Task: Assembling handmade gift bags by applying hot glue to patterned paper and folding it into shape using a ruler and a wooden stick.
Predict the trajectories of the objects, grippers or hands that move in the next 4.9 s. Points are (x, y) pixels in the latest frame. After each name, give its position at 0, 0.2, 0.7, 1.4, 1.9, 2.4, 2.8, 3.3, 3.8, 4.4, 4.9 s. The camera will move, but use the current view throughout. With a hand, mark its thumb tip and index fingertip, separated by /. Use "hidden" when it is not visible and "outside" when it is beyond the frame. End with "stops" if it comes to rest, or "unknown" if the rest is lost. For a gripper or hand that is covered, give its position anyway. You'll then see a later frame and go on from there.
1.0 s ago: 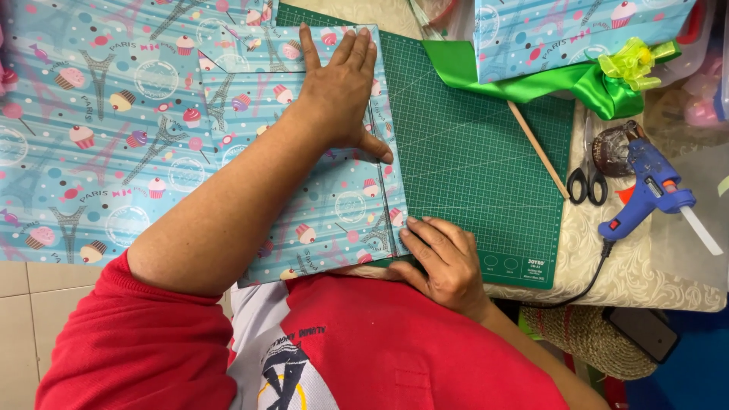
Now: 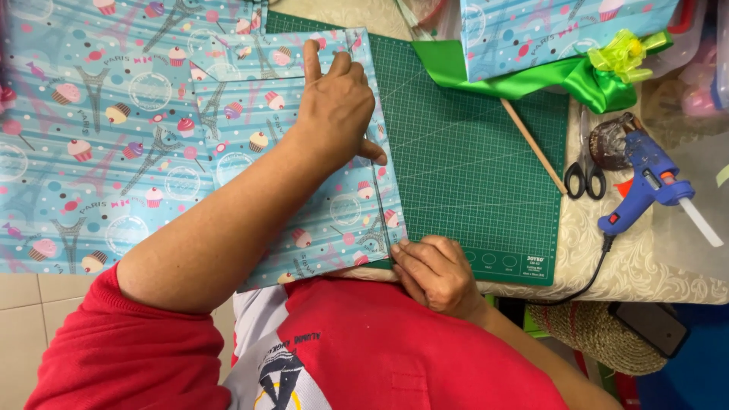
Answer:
folded blue patterned paper bag: (302, 154) (300, 153) (301, 153) (301, 162) (310, 164) (319, 177) (295, 148) (268, 118) (328, 121) (324, 145) (342, 162)
clear plastic ruler: (370, 148) (371, 148) (372, 147) (373, 150) (378, 155) (386, 137) (404, 103) (461, 92) (411, 103) (380, 126) (394, 151)
left hand: (388, 167)/(352, 99) (389, 189)/(355, 84) (387, 189)/(356, 79) (383, 189)/(357, 82) (358, 105)/(350, 71) (335, 79)/(321, 21) (276, 4)/outside (201, 222)/(222, 226) (326, 261)/(363, 242) (384, 142)/(345, 46) (404, 170)/(380, 70)
right hand: (393, 262)/(394, 250) (410, 263)/(396, 250) (410, 212)/(395, 187) (375, 67)/(363, 51) (368, 137)/(386, 77) (401, 196)/(412, 137) (434, 164)/(434, 142) (477, 199)/(476, 162) (428, 184)/(441, 142) (433, 212)/(428, 190) (425, 258)/(425, 241)

